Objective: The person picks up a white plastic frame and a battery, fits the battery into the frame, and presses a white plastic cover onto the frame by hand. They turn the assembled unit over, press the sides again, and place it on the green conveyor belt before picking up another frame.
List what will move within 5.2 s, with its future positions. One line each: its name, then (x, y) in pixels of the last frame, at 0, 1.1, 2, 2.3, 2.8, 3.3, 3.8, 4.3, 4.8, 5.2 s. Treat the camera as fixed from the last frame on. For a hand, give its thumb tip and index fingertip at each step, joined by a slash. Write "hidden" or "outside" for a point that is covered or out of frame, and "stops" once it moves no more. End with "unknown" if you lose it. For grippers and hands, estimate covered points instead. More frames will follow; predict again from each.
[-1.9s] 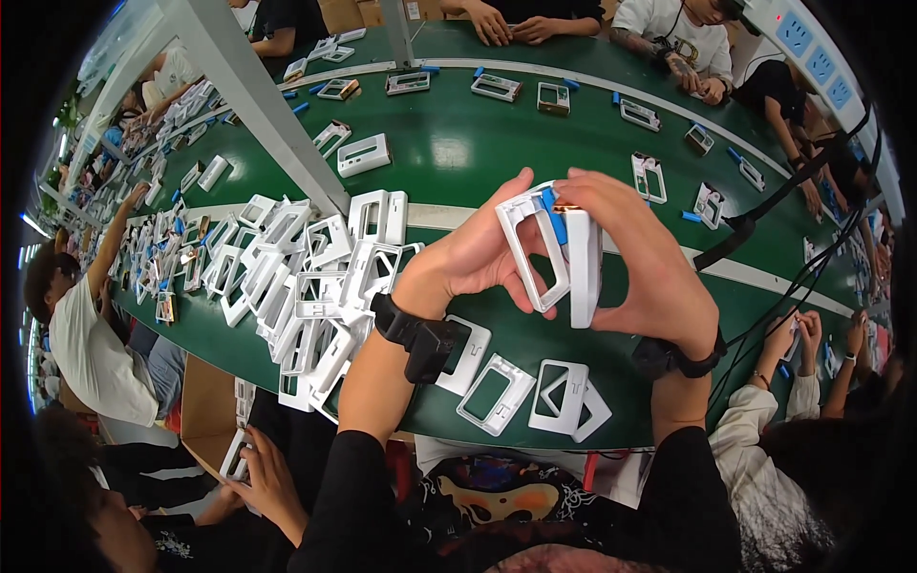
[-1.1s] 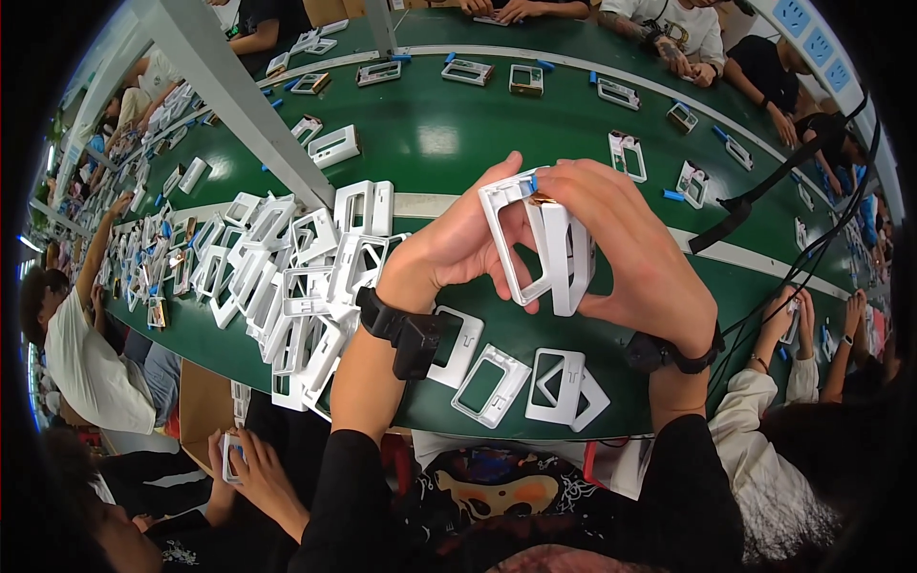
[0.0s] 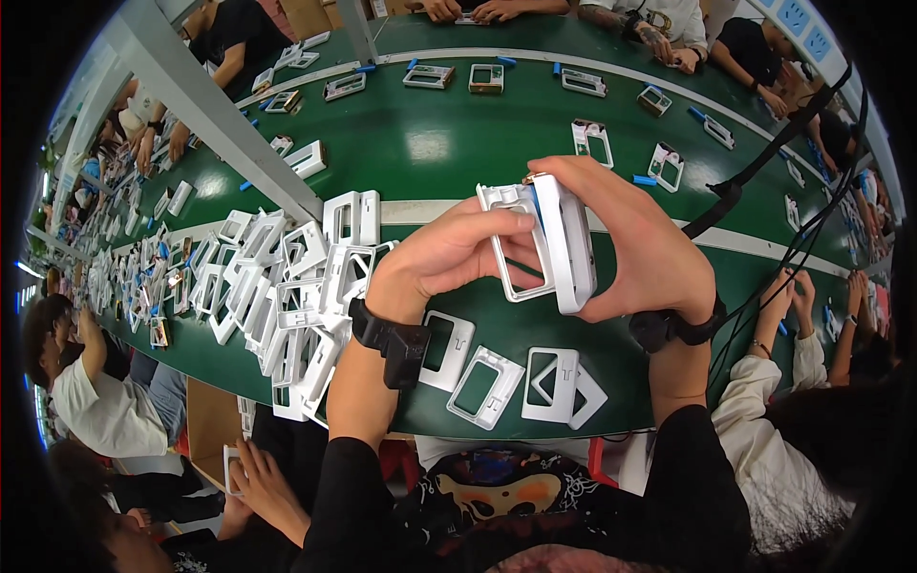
white plastic cover: (514, 242) (521, 238) (526, 239) (522, 238) (524, 237) (522, 228) (520, 223) stops
white plastic frame with gold end: (566, 244) (575, 247) (565, 247) (560, 246) (559, 241) (551, 230) (552, 219) (550, 218) (549, 215) (542, 218)
blue battery: (533, 206) (568, 222) (569, 226) (565, 226) (567, 225) (561, 215) (558, 204) (557, 204) (555, 204) hidden
left hand: (518, 194)/(551, 206) (573, 257)/(513, 146) (572, 264)/(534, 138) (567, 264)/(530, 129) (530, 233)/(535, 155) (519, 170)/(551, 168) (517, 156)/(551, 155) (521, 161)/(560, 176) (515, 153)/(559, 174) (506, 153)/(562, 179)
right hand: (582, 297)/(536, 166) (589, 289)/(554, 172) (582, 287)/(550, 175) (575, 286)/(547, 173) (571, 281)/(546, 169) (563, 269)/(541, 163) (554, 263)/(534, 146) stops

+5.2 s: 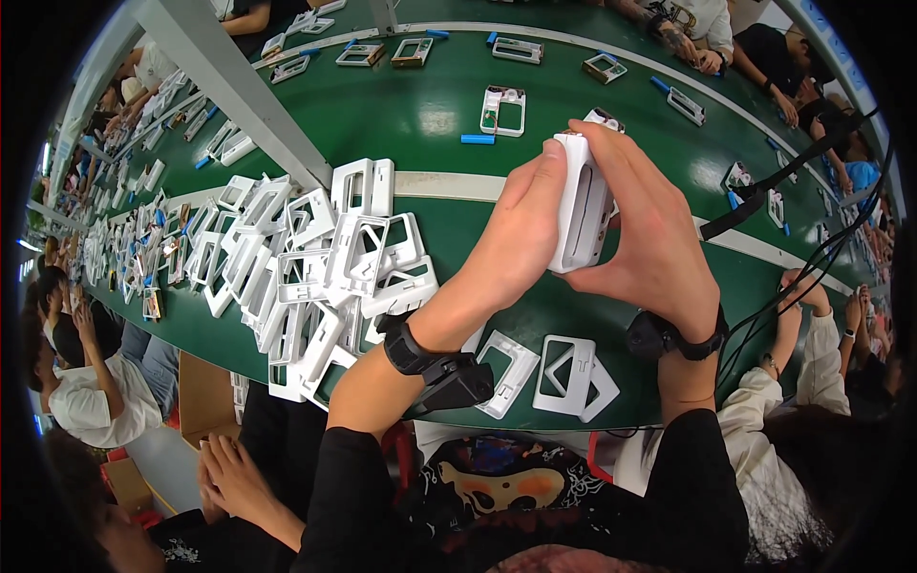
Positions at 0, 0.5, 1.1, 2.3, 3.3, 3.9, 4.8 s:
white plastic cover: (562, 205) (544, 182) (608, 196) (645, 140) (606, 143) (619, 201) (596, 235)
white plastic frame with gold end: (580, 203) (570, 183) (613, 203) (648, 156) (604, 152) (617, 210) (598, 239)
left hand: (551, 130)/(602, 165) (564, 148)/(564, 132) (592, 203)/(599, 161) (597, 210)/(580, 133) (550, 174)/(549, 120) (585, 220)/(608, 175) (597, 207)/(588, 155)
right hand: (578, 253)/(577, 128) (554, 240)/(575, 96) (654, 213)/(590, 132) (702, 199)/(665, 116) (595, 167)/(619, 95) (610, 249)/(621, 166) (628, 163)/(616, 179)

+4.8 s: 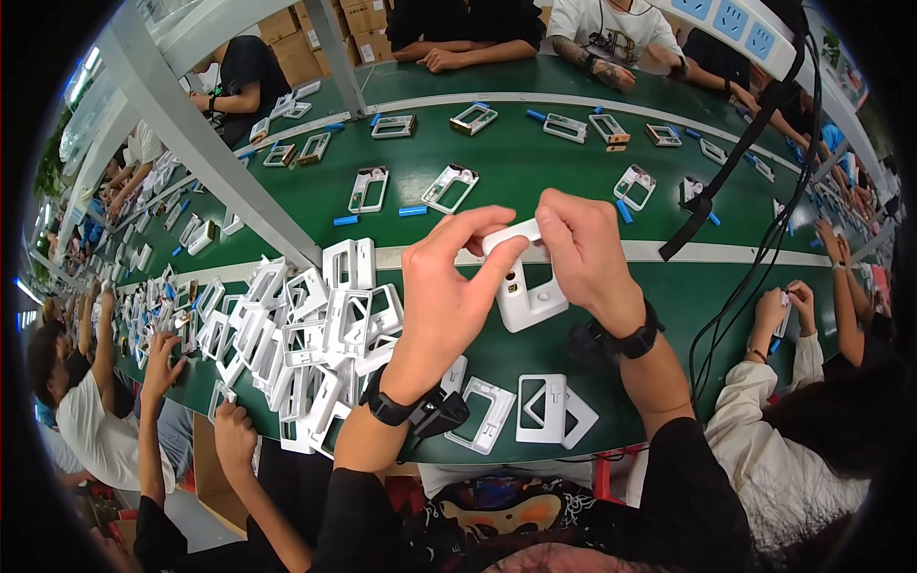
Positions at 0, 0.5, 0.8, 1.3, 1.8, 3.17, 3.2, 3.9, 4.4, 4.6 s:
white plastic cover: (524, 275) (550, 242) (561, 255) (583, 255) (580, 251) (377, 197) stops
white plastic frame with gold end: (527, 278) (558, 245) (564, 259) (584, 260) (581, 255) (377, 196) stops
white plastic cover: (540, 408) (540, 408) (540, 408) (540, 408) (540, 408) (540, 408) (540, 408) (525, 401) (512, 247) (501, 248)
left hand: (521, 252)/(506, 213) (558, 286)/(540, 236) (551, 290)/(541, 243) (563, 293)/(559, 238) (558, 289)/(561, 250) (505, 262)/(493, 229) (501, 266)/(489, 235) (459, 242)/(445, 217) (487, 286)/(470, 211) (523, 278)/(484, 185)
right hand: (544, 210)/(541, 226) (611, 183)/(586, 215) (619, 201)/(591, 212) (657, 208)/(614, 219) (647, 236)/(603, 245) (530, 212)/(531, 203) (525, 227)/(524, 215) (528, 347)/(511, 337) (533, 253)/(516, 239) (488, 271)/(470, 254)

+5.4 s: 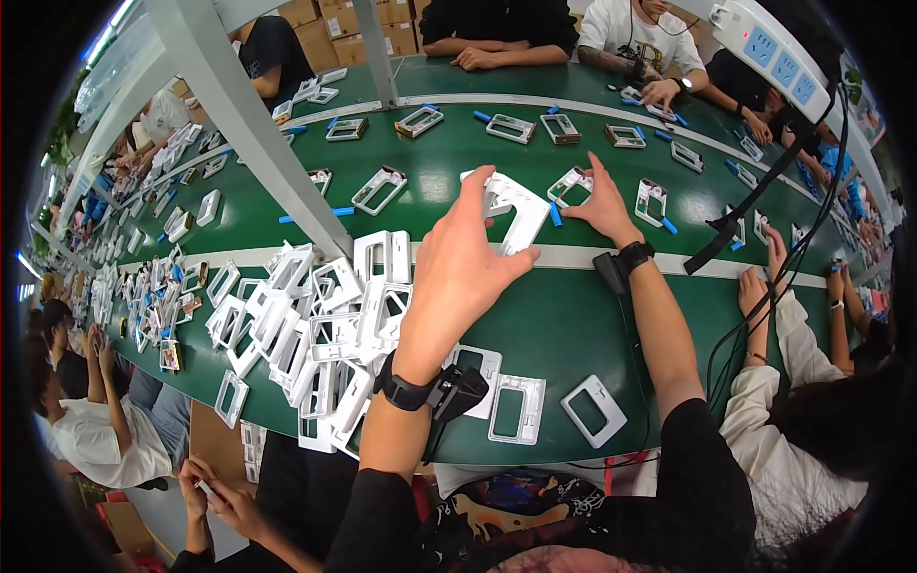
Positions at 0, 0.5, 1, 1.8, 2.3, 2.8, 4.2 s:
white plastic cover: (513, 215) (502, 211) (513, 298) hidden hidden hidden (533, 299)
white plastic frame with gold end: (570, 188) (558, 187) (568, 180) (651, 256) (626, 252) (613, 253) (617, 300)
blue battery: (555, 213) (555, 213) (546, 232) hidden hidden (544, 333) (533, 366)
left hand: (531, 255)/(488, 172) (523, 249)/(479, 171) (516, 302)/(499, 251) (551, 244)/(566, 199) (558, 247)/(565, 218) (543, 240)/(550, 207) (521, 213)/(538, 206)
right hand: (564, 212)/(590, 150) (557, 209)/(578, 152) (564, 219)/(585, 126) (564, 298)/(587, 189) (566, 306)/(593, 206) (564, 299)/(583, 196) (556, 348)/(581, 213)

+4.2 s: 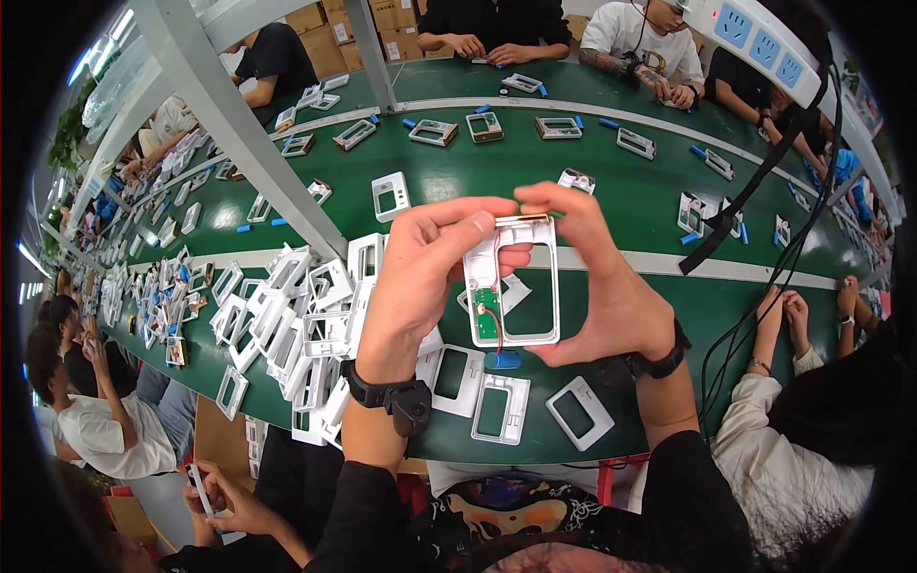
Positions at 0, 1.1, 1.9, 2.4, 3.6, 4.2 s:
white plastic cover: (496, 294) hidden (527, 256) (554, 232) (538, 225) (547, 262)
white plastic frame with gold end: (512, 281) (556, 264) (611, 166) (625, 160) (620, 160) (620, 167)
blue battery: (503, 361) (530, 369) (575, 249) (578, 230) (560, 223) (583, 225)
left hand: (487, 213)/(509, 206) (475, 196)/(534, 188) (524, 298)/(500, 238) (561, 278)/(525, 197) (549, 277)/(511, 191) (542, 305)/(533, 231)
right hand: (529, 344)/(527, 209) (568, 389)/(533, 172) (568, 211)/(632, 124) (577, 194)/(660, 124) (577, 202)/(649, 114) (585, 206)/(638, 114)

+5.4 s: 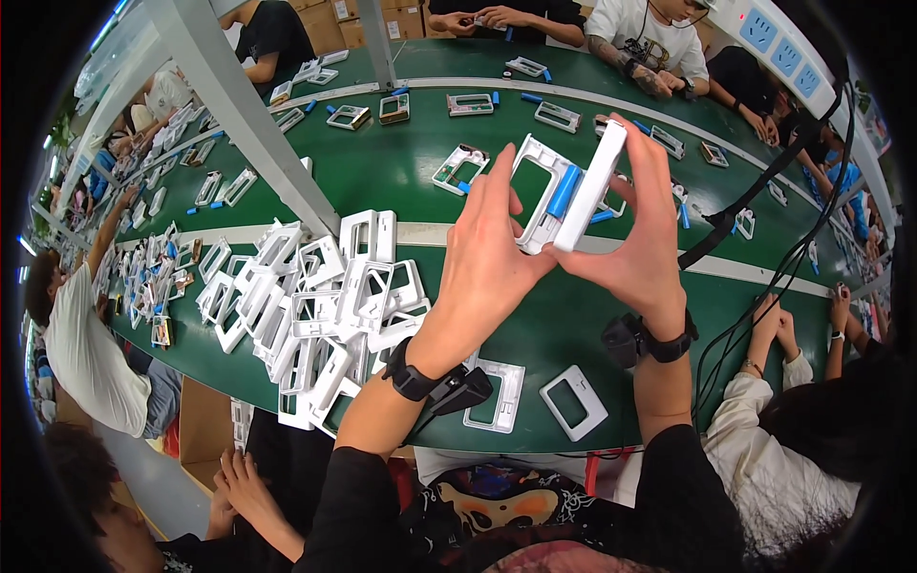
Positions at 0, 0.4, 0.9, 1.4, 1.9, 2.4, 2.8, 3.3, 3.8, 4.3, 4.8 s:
white plastic cover: (545, 196) (553, 195) (550, 206) (527, 226) (525, 223) (520, 226) (527, 233) (527, 230) (521, 234) (519, 238) (524, 230)
white plastic frame with gold end: (590, 186) (597, 194) (605, 194) (575, 232) (575, 238) (550, 260) (549, 255) (544, 250) (543, 244) (543, 236) (542, 230)
blue battery: (565, 191) (572, 189) (576, 186) (548, 194) (538, 197) (538, 187) (542, 195) (546, 206) (550, 216) (553, 225) hidden
left hand: (546, 255)/(511, 154) (552, 256)/(513, 148) (572, 249)/(524, 166) (560, 212)/(523, 176) (546, 201)/(523, 178) (549, 204)/(527, 184) (557, 222)/(543, 190) (559, 222)/(554, 187) (555, 223)/(551, 184) (528, 192)/(556, 192) (541, 199)/(555, 185)
right hand: (556, 243)/(610, 114) (563, 250)/(612, 119) (573, 260)/(611, 122) (557, 302)/(563, 153) (557, 299)/(565, 158) (560, 294)/(532, 186) (563, 296)/(533, 188) (560, 300)/(536, 186) (554, 294)/(533, 181) (550, 297)/(538, 173) (546, 277)/(530, 170)

